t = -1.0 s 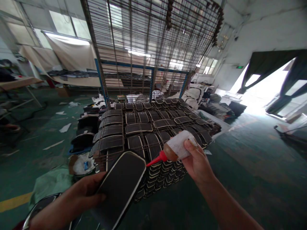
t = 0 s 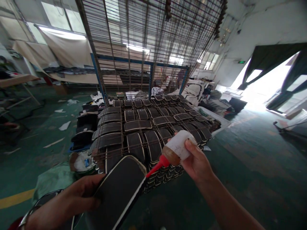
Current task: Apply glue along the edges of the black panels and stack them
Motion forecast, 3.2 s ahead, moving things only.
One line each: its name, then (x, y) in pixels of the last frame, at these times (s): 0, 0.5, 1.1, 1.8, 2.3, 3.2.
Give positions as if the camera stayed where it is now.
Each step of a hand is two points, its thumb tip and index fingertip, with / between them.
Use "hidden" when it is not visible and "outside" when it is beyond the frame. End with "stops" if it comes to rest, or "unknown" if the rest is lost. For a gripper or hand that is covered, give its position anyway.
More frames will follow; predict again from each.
glue bottle with red nozzle: (177, 149) (175, 151) (171, 171) (167, 209) (165, 213) (160, 175)
black panel with white edging: (118, 194) (118, 195) (113, 213) (102, 228) (99, 212) (130, 195)
left hand: (103, 205)/(117, 180) (109, 205)/(122, 181) (109, 210)/(122, 187) (106, 202)/(114, 185) (100, 190)/(101, 180) (125, 188)/(130, 176)
right hand: (186, 140)/(181, 135) (184, 144)/(182, 140) (181, 162)/(179, 156) (185, 216)/(176, 172) (181, 222)/(173, 176) (169, 166)/(165, 150)

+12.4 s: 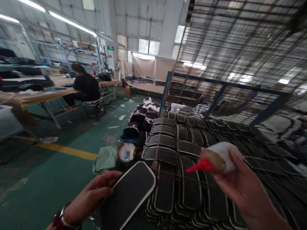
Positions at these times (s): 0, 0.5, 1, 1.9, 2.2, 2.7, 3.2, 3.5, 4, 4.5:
glue bottle with red nozzle: (219, 159) (265, 181) (284, 196) (276, 204) (261, 188) (253, 182) (244, 190) (242, 197) (255, 216) (262, 195)
black panel with white edging: (128, 195) outside outside (178, 225) (177, 204) (177, 198) (177, 204) (173, 204) (169, 190) (165, 176)
left hand: (117, 190)/(123, 175) (158, 229)/(169, 208) outside/(178, 225) (163, 212)/(165, 193) (168, 206)/(164, 183) (170, 198)/(165, 177) (174, 190)/(168, 173) (170, 182)/(166, 169) (164, 170)/(163, 161) (151, 172)/(150, 167)
right hand: (232, 152)/(219, 149) (291, 171)/(261, 159) outside/(280, 173) (302, 195)/(273, 182) (286, 180)/(266, 175) (274, 175)/(258, 170) (262, 184)/(249, 175) (261, 192)/(246, 178) (282, 222)/(254, 185) (292, 201)/(277, 180)

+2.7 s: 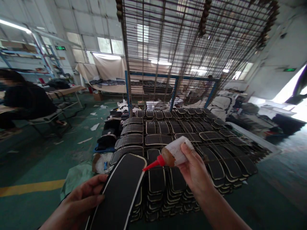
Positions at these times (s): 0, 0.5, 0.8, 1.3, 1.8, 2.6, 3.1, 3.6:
glue bottle with red nozzle: (175, 153) (168, 163) (165, 168) (163, 180) (176, 162) (166, 178) (168, 170) (180, 142)
black panel with white edging: (119, 192) (118, 198) (116, 199) (113, 187) (113, 176) (113, 175) (111, 177) (100, 171)
left hand: (108, 195)/(110, 177) (114, 186)/(114, 171) (113, 180)/(113, 168) (108, 171)/(109, 162) (96, 178)/(91, 173) (95, 180)/(92, 177) (95, 183)/(91, 178) (91, 185)/(81, 183)
right hand: (183, 143)/(180, 143) (176, 153)/(174, 149) (173, 159)/(171, 152) (173, 177)/(170, 156) (187, 159)/(187, 146) (178, 179)/(175, 158) (178, 169)/(178, 153) (186, 134)/(183, 133)

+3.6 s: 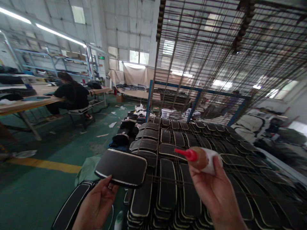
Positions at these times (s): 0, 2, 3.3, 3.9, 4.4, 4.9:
glue bottle with red nozzle: (203, 160) (175, 194) (210, 172) (202, 176) (194, 180) (195, 192)
black panel with white edging: (121, 168) (153, 179) hidden (149, 187) (142, 190) (138, 193)
left hand: (113, 178)/(107, 175) (149, 164)/(151, 158) unknown
right hand: (213, 153)/(208, 150) (186, 179)/(172, 175) (223, 167)/(217, 163) (215, 170)/(209, 166) (206, 176)/(201, 170) (212, 196)/(204, 174)

